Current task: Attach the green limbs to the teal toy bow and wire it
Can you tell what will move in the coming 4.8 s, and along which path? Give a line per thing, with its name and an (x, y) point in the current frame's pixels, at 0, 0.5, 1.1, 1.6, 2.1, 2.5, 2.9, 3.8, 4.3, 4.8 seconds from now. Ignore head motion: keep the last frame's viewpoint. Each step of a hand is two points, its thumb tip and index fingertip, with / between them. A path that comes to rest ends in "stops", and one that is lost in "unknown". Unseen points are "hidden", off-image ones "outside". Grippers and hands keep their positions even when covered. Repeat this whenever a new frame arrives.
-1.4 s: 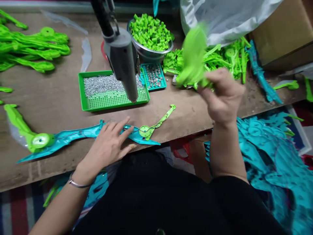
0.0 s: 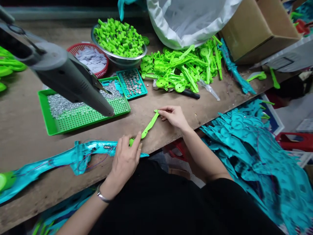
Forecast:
green limb cover with round hub: (146, 130) (138, 122) (135, 116) (129, 124) stops
translucent plastic blade insert: (210, 90) (210, 90) (208, 96) (205, 102) (158, 140) (154, 133) (151, 134) (148, 135) stops
left hand: (139, 144)/(141, 132) (131, 137)/(132, 125) (128, 130)/(128, 120) (136, 154)/(135, 138) (145, 161)/(143, 151) (141, 159)/(131, 139) (141, 157)/(132, 138) (141, 156)/(134, 139) (139, 155)/(137, 141) (137, 152)/(139, 142)
right hand: (157, 111)/(157, 110) (163, 95)/(159, 95) unknown

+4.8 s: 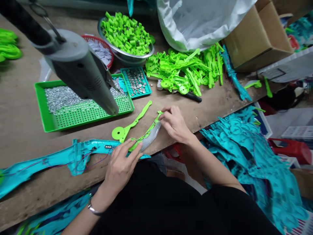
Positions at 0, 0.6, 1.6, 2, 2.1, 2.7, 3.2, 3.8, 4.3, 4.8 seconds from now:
green limb cover with round hub: (132, 125) (132, 125) (132, 125) (132, 125) (132, 125) (131, 126) (143, 129) (153, 130) stops
green limb base with wiring: (145, 136) (145, 136) (146, 135) (147, 134) (146, 135) (140, 143) (140, 143) hidden hidden hidden
left hand: (139, 153)/(142, 144) (139, 154)/(143, 144) (139, 154)/(142, 144) (139, 153)/(142, 143) (139, 153)/(142, 143) (106, 159)/(102, 148) (111, 154)/(92, 134) (143, 147)/(145, 135) (144, 146)/(145, 133) (147, 149)/(146, 132)
right hand: (162, 120)/(160, 120) (158, 127)/(156, 130) (166, 113)/(167, 112) (160, 117)/(165, 114) (159, 118)/(165, 113) (148, 114)/(141, 111) (156, 116)/(152, 116) (171, 111)/(169, 110) (162, 113)/(161, 112) (160, 115)/(161, 113)

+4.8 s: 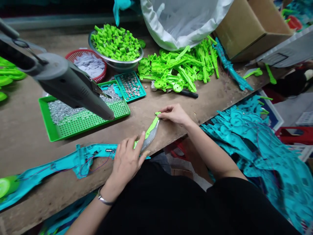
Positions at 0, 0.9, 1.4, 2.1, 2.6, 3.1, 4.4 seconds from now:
teal toy bow body: (81, 159) (81, 159) (81, 159) (81, 159) (81, 159) (81, 165) (72, 159)
green limb cover with round hub: (149, 131) (149, 131) (147, 135) (147, 134) (139, 143) (145, 150) (141, 132)
translucent plastic blade insert: (151, 136) (152, 136) (149, 141) (150, 137) (144, 145) (150, 153) (145, 133)
left hand: (146, 150)/(144, 133) (150, 153)/(146, 134) (151, 156)/(146, 134) (150, 160)/(141, 134) (125, 173)/(126, 166) (135, 166)/(138, 154) (126, 150)/(129, 138)
right hand: (156, 116)/(158, 113) (154, 116)/(154, 113) (139, 116)/(138, 115) (147, 104)/(144, 104) (146, 109)/(145, 111) (155, 132)/(153, 129) (170, 123)/(168, 123)

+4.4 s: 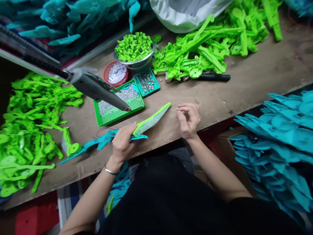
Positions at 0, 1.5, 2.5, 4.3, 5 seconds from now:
gray hanging electric screwdriver: (97, 89) (111, 71) (115, 67) (119, 116) hidden
left hand: (138, 136)/(138, 125) (139, 143)/(132, 132) (130, 114)/(127, 97) (142, 138)/(140, 129) (141, 138)/(139, 128)
right hand: (179, 112)/(177, 112) (110, 82)/(117, 78) (111, 80)/(119, 75) (119, 129)/(122, 122) unknown

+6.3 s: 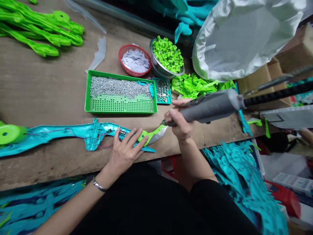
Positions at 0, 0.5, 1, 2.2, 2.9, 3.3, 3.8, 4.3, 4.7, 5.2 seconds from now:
teal toy bow body: (94, 133) (94, 133) (94, 133) (94, 133) (94, 133) (94, 133) (97, 132) (119, 143) (124, 143) (124, 142)
green limb cover with round hub: (153, 134) (153, 134) (153, 134) (153, 134) (153, 134) (153, 134) (153, 134) (175, 129) stops
translucent plastic blade insert: (157, 136) (157, 136) (157, 136) (157, 136) (157, 136) (157, 136) (158, 136) (178, 131) stops
gray hanging electric screwdriver: (206, 108) (194, 94) (184, 82) (217, 105) (202, 102) (185, 102) (164, 91) (167, 86) stops
left hand: (143, 146)/(148, 137) (143, 147)/(149, 137) (143, 146)/(148, 137) (143, 146)/(149, 137) (144, 146)/(149, 137) (143, 154)/(147, 142) (100, 148)/(98, 144) (125, 160)/(125, 152) (127, 136)/(129, 133) (129, 136)/(126, 133)

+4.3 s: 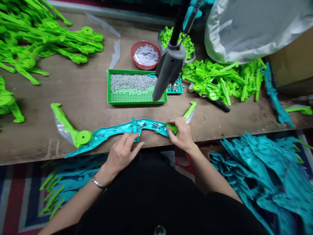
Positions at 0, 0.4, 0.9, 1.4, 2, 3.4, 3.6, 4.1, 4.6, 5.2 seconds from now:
left hand: (140, 142)/(139, 135) (141, 121)/(142, 120) (142, 121)/(140, 119) (133, 119)/(128, 112) (133, 126)/(131, 115) (133, 129)/(127, 116) (132, 133)/(129, 120) (133, 129)/(144, 121) (140, 125)/(144, 122) (141, 123)/(143, 122)
right hand: (169, 127)/(167, 124) (165, 125)/(164, 126) (167, 122)/(165, 123) (163, 125)/(161, 125) (157, 121)/(153, 122) (145, 129)/(140, 125) (144, 130)/(138, 125) (140, 135)/(137, 132) (163, 133)/(160, 124) (158, 132)/(155, 128)

